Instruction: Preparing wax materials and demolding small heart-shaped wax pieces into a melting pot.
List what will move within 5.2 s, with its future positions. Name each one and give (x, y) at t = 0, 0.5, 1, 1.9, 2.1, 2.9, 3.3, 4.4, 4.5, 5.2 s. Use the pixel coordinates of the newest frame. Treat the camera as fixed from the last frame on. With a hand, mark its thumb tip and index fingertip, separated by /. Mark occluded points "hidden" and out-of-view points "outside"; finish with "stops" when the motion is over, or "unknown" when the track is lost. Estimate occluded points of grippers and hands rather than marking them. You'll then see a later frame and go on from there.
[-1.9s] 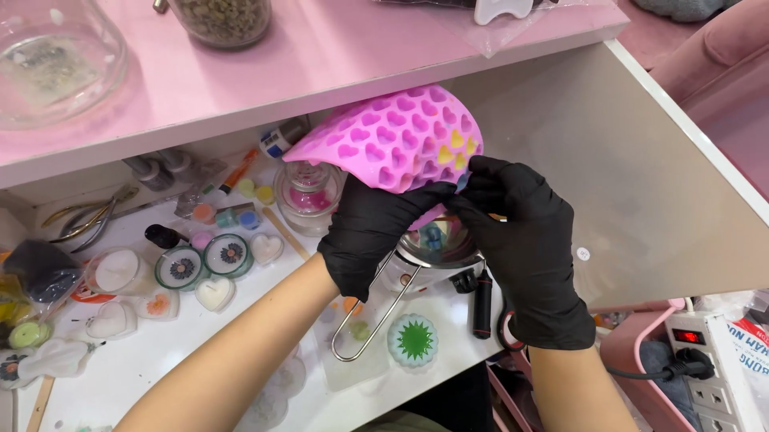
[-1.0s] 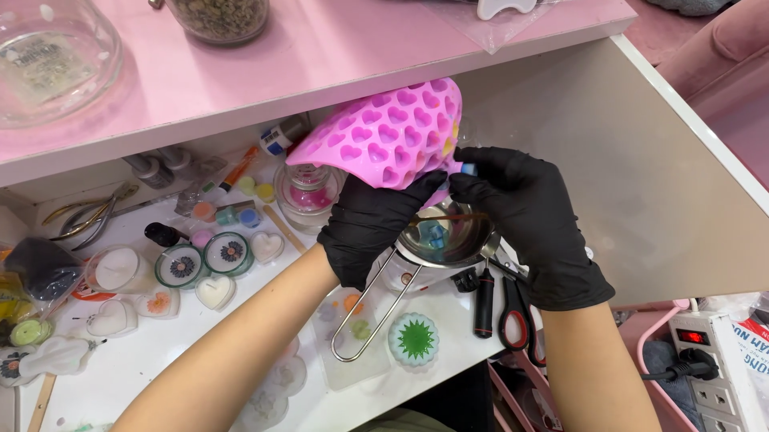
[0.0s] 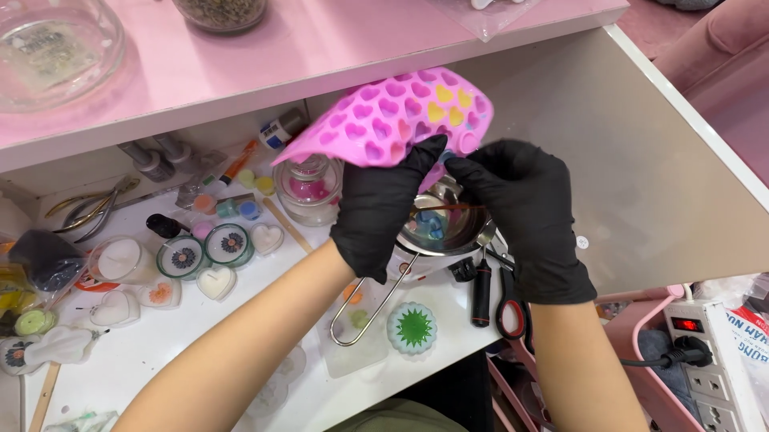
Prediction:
pink silicone heart mold: (396, 120) (411, 119) (410, 123) (387, 122) (381, 125) (386, 133) (381, 133) (396, 130) (395, 130) (390, 133)
yellow wax heart: (435, 113) (465, 129) (451, 142) (441, 141) (448, 145) (462, 155) (464, 161) (417, 224) stops
yellow wax heart: (443, 94) (476, 110) (468, 127) hidden hidden hidden hidden (456, 151) (456, 153) (468, 156)
yellow wax heart: (455, 116) (482, 135) (469, 151) hidden hidden hidden hidden (447, 173) stops
yellow wax heart: (464, 98) (493, 117) (485, 135) hidden hidden hidden hidden hidden hidden hidden
left hand: (438, 146)/(433, 132) (451, 162)/(448, 146) (437, 166)/(435, 147) (430, 161)/(411, 127) (427, 172)/(399, 123) (434, 186)/(425, 131) (440, 190)/(429, 130) (431, 162)/(406, 116) (430, 164)/(407, 118) (424, 174)/(413, 128)
right hand: (458, 164)/(467, 166) (461, 177)/(456, 167) (463, 196)/(451, 180) (437, 167)/(447, 119) (433, 170)/(443, 121) (456, 170)/(468, 131) (443, 174)/(452, 132) (457, 169)/(462, 128) (456, 172)/(461, 131) (455, 171)/(457, 140)

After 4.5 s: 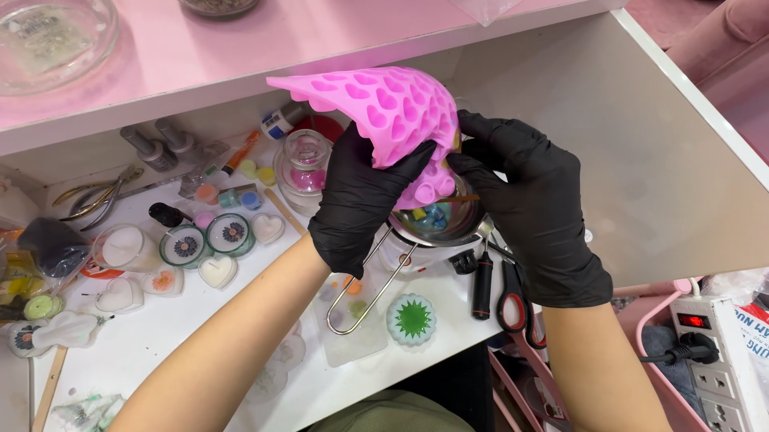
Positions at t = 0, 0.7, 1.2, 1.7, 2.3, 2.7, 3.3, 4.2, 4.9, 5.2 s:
pink silicone heart mold: (394, 118) (390, 121) (389, 115) (405, 125) (423, 136) (426, 118) (431, 111) (438, 112) (397, 120) (393, 122)
yellow wax heart: (457, 140) (468, 144) (463, 182) hidden hidden hidden hidden hidden hidden hidden
yellow wax heart: (446, 162) (445, 158) (444, 155) (447, 149) (458, 172) (446, 157) (459, 151) (472, 147) (463, 151) (461, 156)
yellow wax heart: hidden hidden hidden hidden hidden hidden (479, 149) (494, 140) hidden hidden
left hand: (430, 152)/(407, 106) (424, 162)/(413, 116) (427, 155)/(405, 109) (429, 162)/(423, 131) (439, 176)/(432, 135) (434, 143)/(407, 113) (450, 147)/(436, 122) (452, 160)/(434, 123) (439, 169)/(431, 135) (436, 176)/(429, 133)
right hand: (456, 160)/(461, 117) (456, 159)/(457, 128) (453, 194)/(457, 168) (447, 185)/(462, 142) (472, 156)/(473, 114) (464, 144)/(474, 122) (451, 158)/(487, 109) (451, 170)/(488, 104) (446, 172)/(458, 133) (451, 173)/(454, 146)

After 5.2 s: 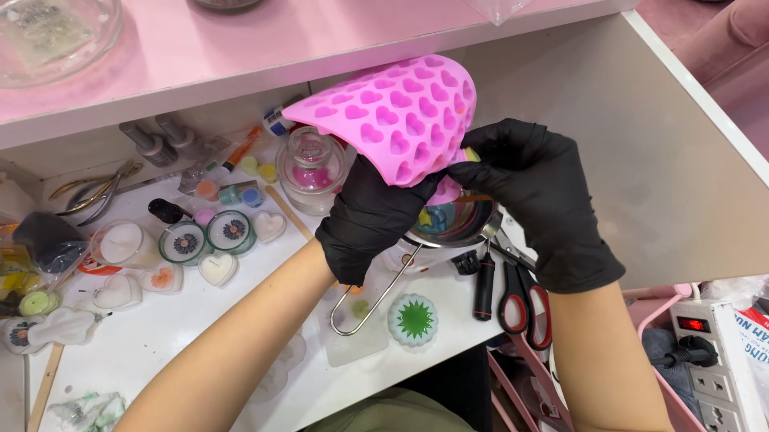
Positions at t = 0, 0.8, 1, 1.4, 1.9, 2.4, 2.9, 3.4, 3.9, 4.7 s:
pink silicone heart mold: (402, 118) (408, 112) (407, 111) (423, 139) (427, 114) (425, 115) (434, 117) (434, 110) (435, 107) (430, 105)
yellow wax heart: (471, 155) (477, 152) (459, 181) hidden hidden hidden hidden hidden hidden hidden
yellow wax heart: hidden (458, 149) (454, 152) (476, 154) (464, 159) (467, 157) (482, 160) (472, 167) hidden hidden
left hand: (444, 175)/(439, 130) (430, 174)/(416, 122) (424, 171)/(401, 117) (438, 184)/(440, 144) (443, 157)/(408, 108) (447, 163)/(414, 116) (455, 166)/(421, 120) (452, 156)/(418, 121) (448, 158)/(435, 117) (435, 170)/(410, 130)
right hand: (460, 172)/(464, 144) (485, 162)/(483, 142) (470, 192)/(464, 168) (482, 180)/(471, 139) (466, 174)/(474, 149) (470, 170)/(474, 151) (491, 157)/(482, 139) (485, 166)/(465, 153) (462, 161)/(456, 144) (463, 167)/(462, 125)

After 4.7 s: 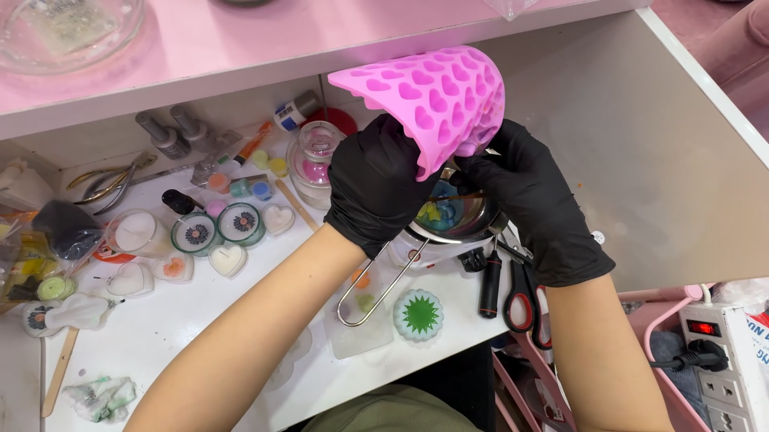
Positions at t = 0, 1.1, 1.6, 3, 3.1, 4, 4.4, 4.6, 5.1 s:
left hand: (442, 167)/(418, 127) (444, 150)/(421, 111) (442, 148)/(419, 111) (432, 138)/(404, 98) (431, 136)/(406, 101) (443, 134)/(420, 98) (437, 134)/(415, 96) stops
right hand: (470, 164)/(470, 123) (490, 160)/(477, 150) (489, 170)/(479, 146) (497, 160)/(482, 147) (493, 158)/(479, 148) (482, 165)/(474, 140) (484, 174)/(474, 140) (491, 173)/(477, 141) (480, 174)/(476, 138)

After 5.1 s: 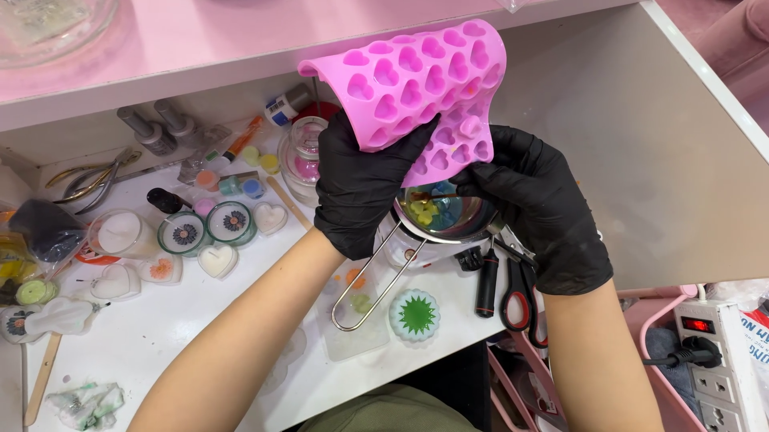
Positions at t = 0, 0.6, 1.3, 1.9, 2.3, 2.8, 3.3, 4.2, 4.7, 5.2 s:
left hand: (432, 130)/(407, 93) (435, 129)/(409, 92) (436, 133)/(410, 95) (435, 130)/(405, 90) (433, 132)/(417, 95) (438, 140)/(422, 107) (434, 139)/(417, 99) (438, 143)/(422, 99) stops
right hand: (478, 174)/(473, 137) (487, 156)/(477, 133) (473, 152)/(464, 141) (476, 152)/(461, 149) (457, 166)/(470, 138) (458, 146)/(460, 142) (473, 179)/(467, 171) (471, 147)/(469, 143) (473, 147)/(471, 140) (464, 156)/(477, 138)

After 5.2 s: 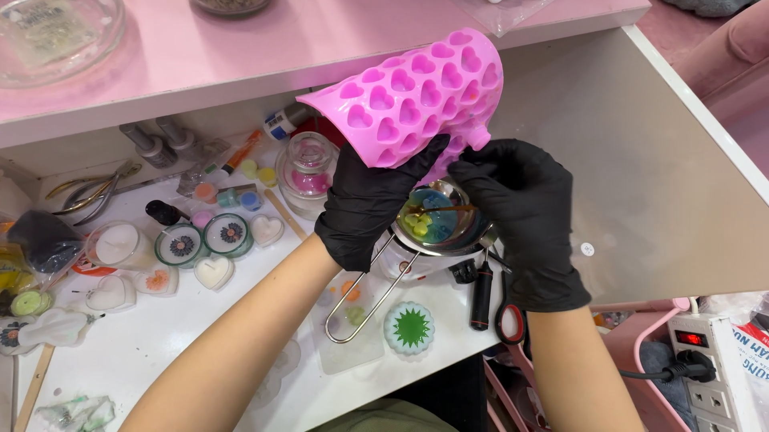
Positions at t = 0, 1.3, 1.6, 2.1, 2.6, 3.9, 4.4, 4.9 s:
left hand: (443, 153)/(421, 111) (440, 153)/(425, 113) (438, 147)/(419, 109) (441, 145)/(425, 108) (441, 146)/(423, 109) (436, 136)/(431, 107) stops
right hand: (462, 170)/(474, 153) (467, 163)/(467, 158) (480, 180)/(471, 189) (473, 195)/(463, 188) (470, 203)/(471, 191) (461, 202)/(451, 185) (479, 189)/(462, 191) (453, 198)/(456, 177)

